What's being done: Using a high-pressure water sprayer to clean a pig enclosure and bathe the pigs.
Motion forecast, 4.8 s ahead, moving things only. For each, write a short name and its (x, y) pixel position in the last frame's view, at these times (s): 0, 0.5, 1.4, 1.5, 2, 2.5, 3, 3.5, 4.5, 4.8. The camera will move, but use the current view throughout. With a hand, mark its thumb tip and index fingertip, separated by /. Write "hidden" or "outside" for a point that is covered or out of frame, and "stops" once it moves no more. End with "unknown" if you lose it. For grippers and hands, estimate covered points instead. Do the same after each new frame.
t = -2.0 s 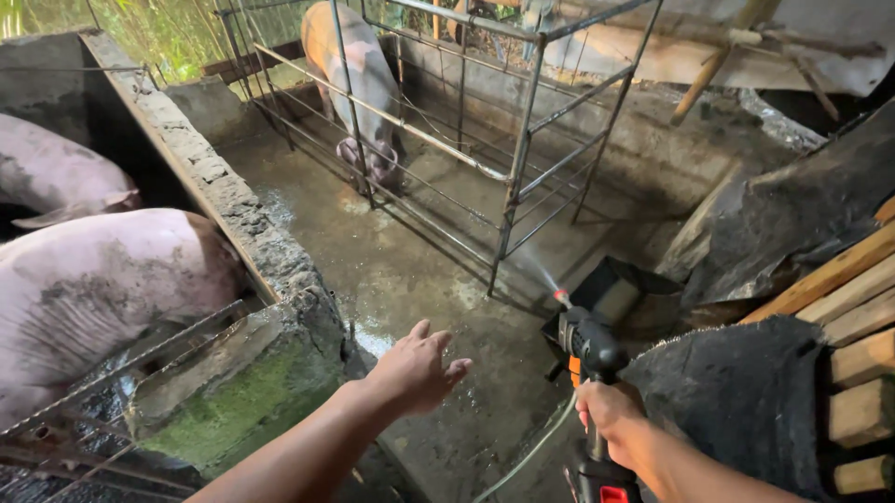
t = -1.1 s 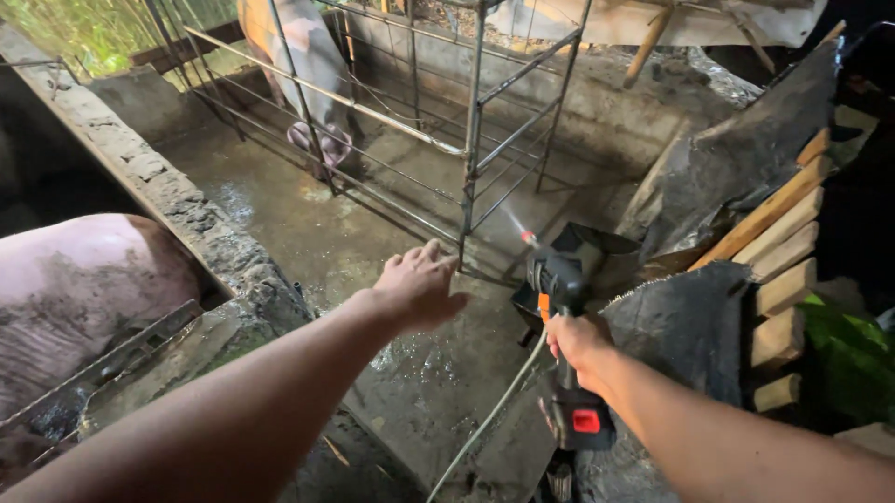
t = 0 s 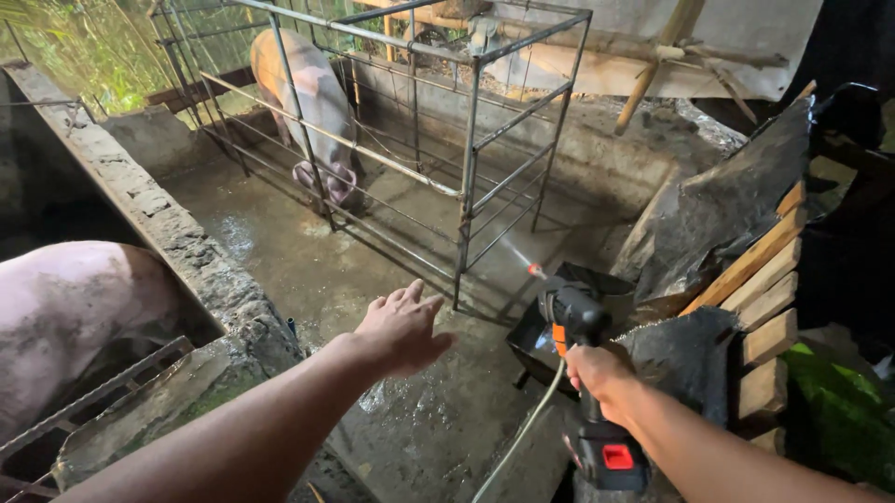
black cordless pressure sprayer gun: (582, 324) (600, 316) (545, 303) (552, 304) (528, 300) (490, 276) (475, 273) (470, 254) (453, 322) (452, 324)
left hand: (454, 340)/(441, 294) (458, 342)/(444, 296) (449, 357)/(430, 314) (449, 355)/(431, 309) (452, 356)/(435, 313) (420, 360)/(397, 326) (405, 361)/(383, 327) (390, 380)/(366, 349) (383, 460)/(356, 434) (385, 469)/(363, 447)
right hand: (569, 360)/(575, 370) (584, 357)/(590, 363) (533, 337)/(536, 349) (534, 338)/(536, 350) (519, 338)/(520, 343) (480, 319)/(482, 319) (469, 317)/(469, 314) (463, 293)/(465, 290) (454, 354)/(462, 349) (453, 361)/(462, 357)

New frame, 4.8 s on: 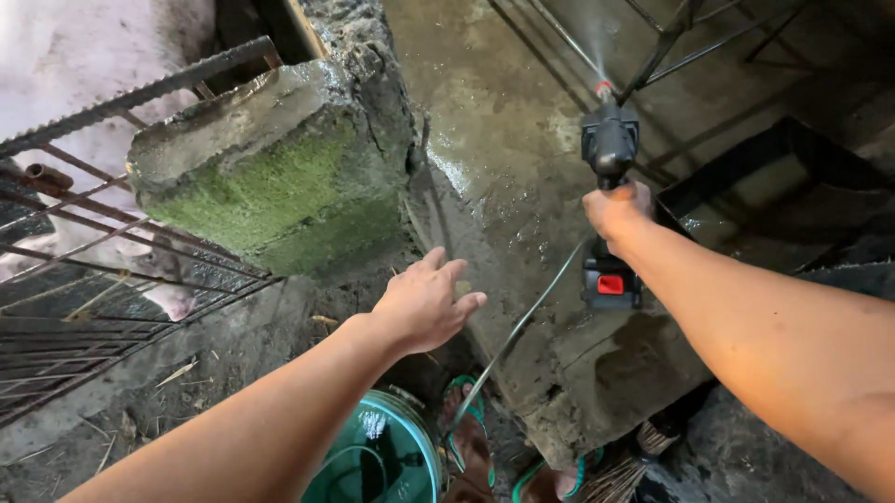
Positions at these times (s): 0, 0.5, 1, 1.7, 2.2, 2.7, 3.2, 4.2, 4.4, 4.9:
black cordless pressure sprayer gun: (610, 158) (620, 163) (608, 227) (613, 155) (651, 142) (675, 123) (708, 107) (641, 73) (641, 67) (664, 70)
left hand: (481, 300)/(461, 266) (485, 284)/(464, 245) (500, 292)/(478, 252) (497, 267)/(471, 227) (546, 290)/(511, 249) (587, 410)/(544, 353) (650, 279)/(604, 219) (588, 234)/(550, 172) (584, 229)/(543, 165) (570, 218)/(530, 151)
right hand: (591, 207)/(603, 205) (594, 207)/(608, 207) (613, 270)/(620, 249) (607, 218)/(618, 204) (634, 219)/(659, 223) (638, 193)/(652, 205) (665, 176)/(675, 195) (615, 154)/(620, 168) (612, 150)/(619, 164) (631, 153)/(641, 157)

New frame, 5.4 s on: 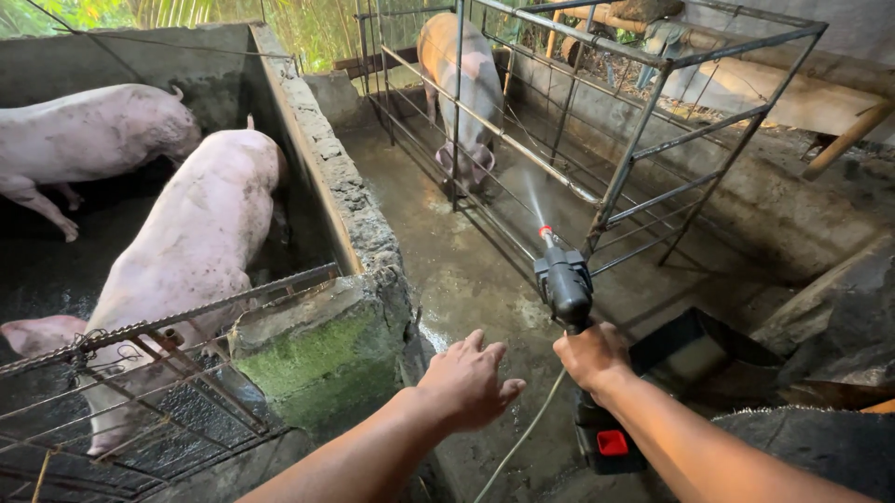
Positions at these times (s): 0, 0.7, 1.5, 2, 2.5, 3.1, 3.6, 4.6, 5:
black cordless pressure sprayer gun: (568, 295) (569, 295) (563, 292) (557, 296) (565, 297) (556, 279) (558, 279) (514, 286) (503, 284)
left hand: (520, 387)/(498, 351) (519, 389)/(495, 350) (518, 391)/(493, 353) (511, 390)/(486, 356) (510, 392)/(487, 359) (504, 388)/(479, 354) (503, 387)/(478, 356) (495, 392)/(471, 362) (495, 395)/(468, 365)
right hand: (563, 342)/(572, 350) (563, 343)/(571, 349) (560, 338)/(566, 338) (556, 344)/(561, 342) (563, 349)/(569, 348) (548, 332)/(555, 323) (551, 341)/(553, 330) (517, 343)/(520, 339) (508, 340)/(515, 341)

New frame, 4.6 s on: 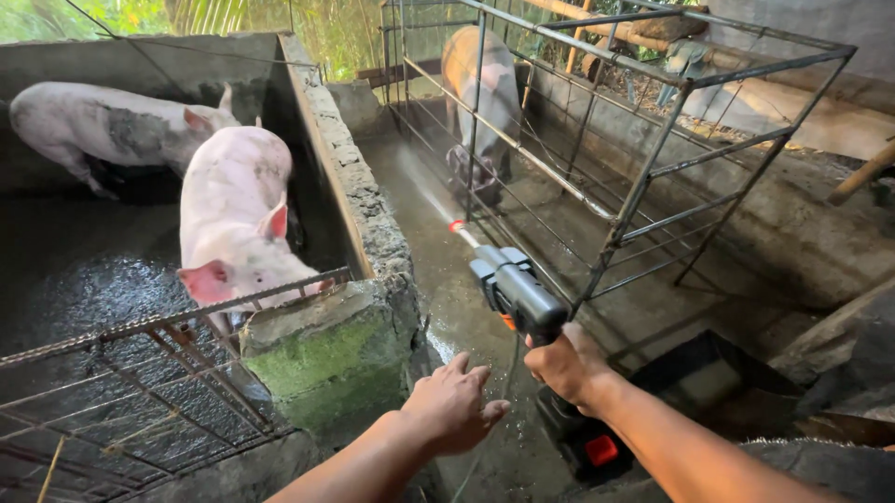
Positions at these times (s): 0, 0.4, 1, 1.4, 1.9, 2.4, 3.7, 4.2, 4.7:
black cordless pressure sprayer gun: (527, 300) (517, 299) (577, 342) (585, 327) (594, 311) (581, 309) (569, 315) (572, 324) (578, 319)
left hand: (504, 407)/(481, 375) (504, 410)/(478, 378) (503, 421)/(478, 392) (512, 423)/(486, 392) (495, 423)/(472, 389) (490, 427)/(467, 394) (486, 429)/(463, 397) (492, 437)/(470, 405) (488, 437)/(468, 398)
right hand: (528, 359)/(531, 354) (519, 355)/(526, 356) (570, 396)/(575, 402) (583, 376)/(591, 385) (581, 359)/(588, 362) (576, 358)/(583, 362) (566, 367)/(574, 357) (574, 375)/(581, 361) (576, 370)/(585, 366)

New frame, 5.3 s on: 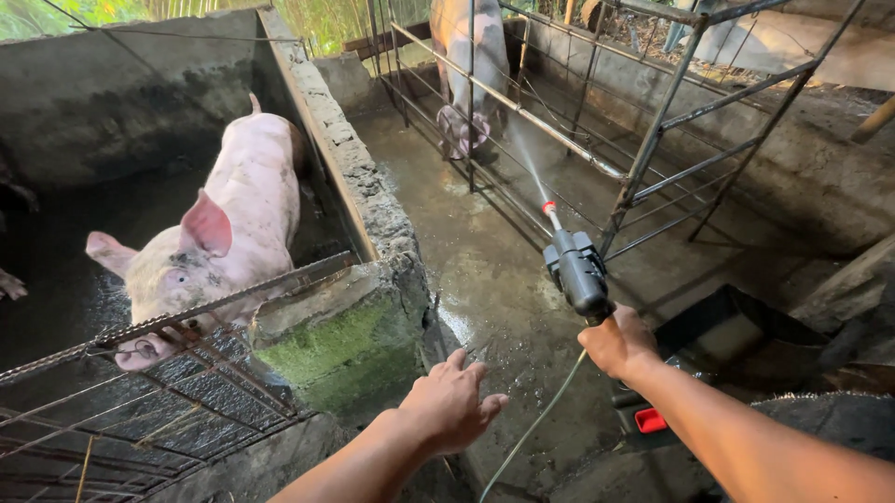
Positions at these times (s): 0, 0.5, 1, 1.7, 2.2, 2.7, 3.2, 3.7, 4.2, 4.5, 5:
black cordless pressure sprayer gun: (582, 281) (584, 288) (586, 282) (598, 261) (594, 257) (591, 255) (590, 256) (599, 264) (597, 266) (607, 265) (626, 280)
left hand: (502, 401)/(477, 370) (506, 397)/(481, 367) (507, 397)/(481, 365) (506, 395)/(481, 361) (507, 393)/(480, 359) (505, 396)/(478, 364) (505, 397)/(478, 368) (503, 397)/(476, 367) (508, 389)/(482, 363) (509, 366)/(485, 332) (473, 326)/(454, 291)
right hand: (587, 332)/(595, 320) (593, 339)/(598, 336) (595, 331)/(601, 322) (592, 310)/(598, 311) (589, 308)/(597, 303) (586, 307)/(593, 303) (590, 308)/(593, 303) (603, 312)/(608, 312) (601, 315)/(609, 313) (605, 313)/(611, 315) (611, 330)/(615, 337)

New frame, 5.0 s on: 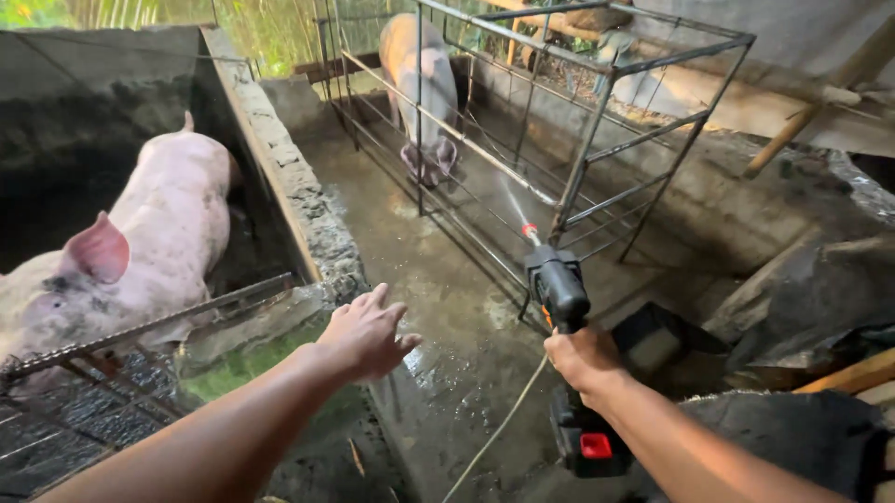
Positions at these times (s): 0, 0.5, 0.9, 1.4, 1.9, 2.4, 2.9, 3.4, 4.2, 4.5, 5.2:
black cordless pressure sprayer gun: (561, 295) (562, 286) (551, 279) (544, 272) (545, 274) (577, 304) (599, 401) (569, 392) (598, 378) (613, 369) (638, 402)
left hand: (420, 341)/(402, 308) (433, 351)/(413, 318) (426, 354)/(409, 323) (416, 358)/(401, 326) (410, 363)/(395, 333) (409, 370)/(390, 343) (429, 387)/(414, 358) (431, 392)/(411, 365) (430, 391)/(412, 363) (432, 389)/(415, 355) (433, 394)/(416, 367)
right hand: (549, 342)/(553, 347) (551, 336)/(555, 343) (545, 326)/(549, 327) (539, 321)/(544, 325) (538, 320)/(543, 320) (553, 347)/(562, 357) (601, 455)/(606, 441) (574, 447)/(582, 424) (604, 431)/(609, 431) (611, 419)/(619, 423) (621, 443)/(628, 459)

